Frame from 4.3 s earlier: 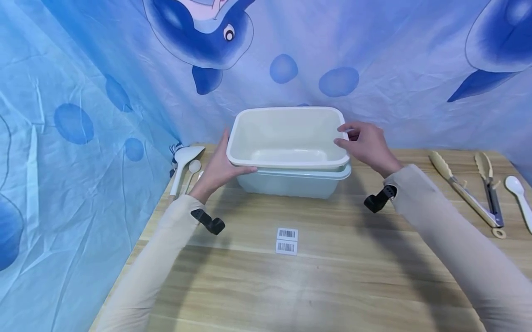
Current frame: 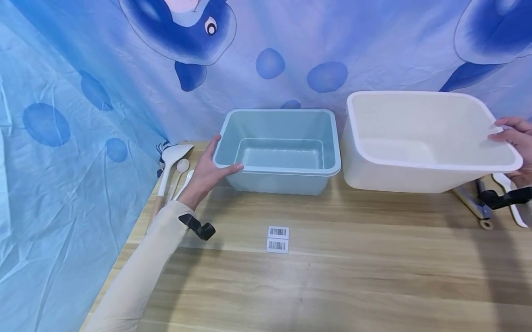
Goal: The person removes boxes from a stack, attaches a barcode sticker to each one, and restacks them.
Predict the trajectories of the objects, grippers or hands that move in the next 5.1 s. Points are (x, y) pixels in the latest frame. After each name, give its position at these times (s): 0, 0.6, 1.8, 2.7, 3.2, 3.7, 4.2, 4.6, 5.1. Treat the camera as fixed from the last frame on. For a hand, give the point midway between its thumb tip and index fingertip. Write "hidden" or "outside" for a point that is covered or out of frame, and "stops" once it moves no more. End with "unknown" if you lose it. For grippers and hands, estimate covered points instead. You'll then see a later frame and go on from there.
white plastic bin: (426, 142) (412, 151) (407, 154) stops
white barcode sticker: (278, 232) (278, 232) (278, 232) (278, 232) (278, 232) (282, 228) (287, 225) (289, 223) (293, 228)
white barcode sticker: (278, 246) (278, 246) (278, 246) (278, 246) (278, 246) (281, 242) (286, 241) (287, 238) (299, 241)
light blue sticker backing sheet: (278, 240) (278, 240) (278, 240) (278, 240) (278, 240) (282, 236) (287, 234) (288, 231) (297, 237)
right hand: (494, 125) (474, 136) (494, 144) (314, 236) (289, 234) (284, 237) (290, 236) (298, 227) (290, 232)

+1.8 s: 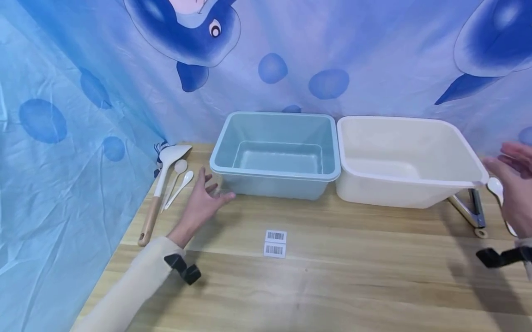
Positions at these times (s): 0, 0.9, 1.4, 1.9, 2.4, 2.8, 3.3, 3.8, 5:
white barcode sticker: (276, 236) (276, 236) (276, 236) (281, 231) (287, 229) (288, 226) (293, 232) (295, 236) (307, 224)
white barcode sticker: (274, 250) (274, 250) (274, 250) (279, 245) (285, 245) (286, 242) (299, 245) (300, 248) (286, 255)
light blue sticker backing sheet: (275, 243) (275, 243) (275, 243) (280, 240) (286, 237) (287, 235) (297, 241) (298, 244) (286, 245)
left hand: (210, 179) (267, 241) (269, 240) (271, 238) (272, 241) (274, 239) (289, 239) (290, 242) (274, 251)
right hand: (490, 153) (314, 240) (289, 237) (283, 240) (289, 239) (298, 231) (290, 235) (291, 238) (310, 219)

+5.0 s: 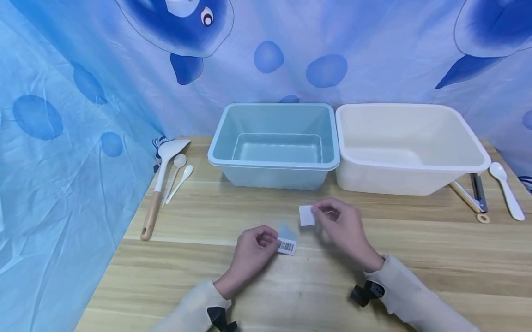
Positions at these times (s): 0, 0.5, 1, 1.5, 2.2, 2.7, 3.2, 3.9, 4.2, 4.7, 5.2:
white barcode sticker: (307, 216) (297, 221) (295, 221) (292, 215) (283, 213) (272, 194) (272, 185) (271, 179) stops
left hand: (274, 243) (285, 228) (288, 220) (283, 220) (269, 216) (258, 198) (260, 189) (260, 182) (261, 181) (257, 182) (264, 185)
right hand: (310, 211) (300, 218) (295, 224) (289, 228) (290, 214) (276, 200) (276, 191) (278, 186) (279, 185) (277, 187) (269, 187)

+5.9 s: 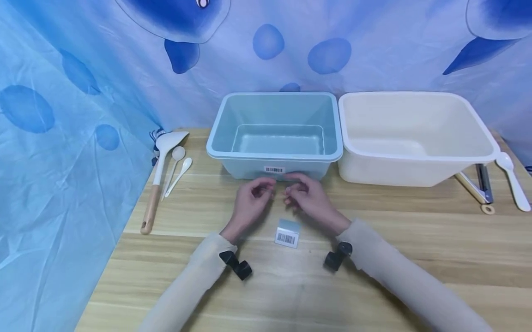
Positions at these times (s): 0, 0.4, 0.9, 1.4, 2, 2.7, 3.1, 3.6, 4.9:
white barcode sticker: (287, 238) (287, 238) (287, 237) (293, 232) (301, 229) (305, 234) (304, 231) (311, 233) (314, 219)
light blue sticker backing sheet: (288, 231) (288, 231) (288, 229) (294, 226) (303, 230) (306, 231) (304, 231) (299, 233) (308, 227)
left hand: (269, 188) (268, 221) (274, 235) (284, 233) (298, 227) (299, 225) (295, 225) (286, 227) (301, 220)
right hand: (282, 185) (302, 219) (291, 236) (296, 231) (300, 227) (306, 232) (306, 236) (310, 234) (324, 218)

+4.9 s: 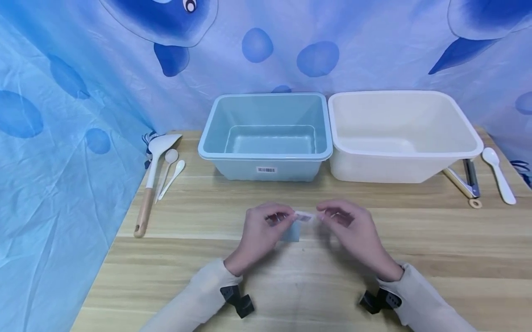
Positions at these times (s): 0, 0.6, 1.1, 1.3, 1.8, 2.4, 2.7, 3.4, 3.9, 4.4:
white barcode sticker: (305, 218) (330, 202) (372, 191) (383, 183) (389, 173) (390, 169) stops
left hand: (292, 219) (316, 204) (356, 199) (368, 194) (377, 185) (379, 183) (377, 183) (385, 181) (386, 179) (379, 185)
right hand: (315, 217) (339, 207) (381, 197) (392, 188) (400, 178) (400, 173) (402, 173) (394, 173) (390, 173) (388, 179)

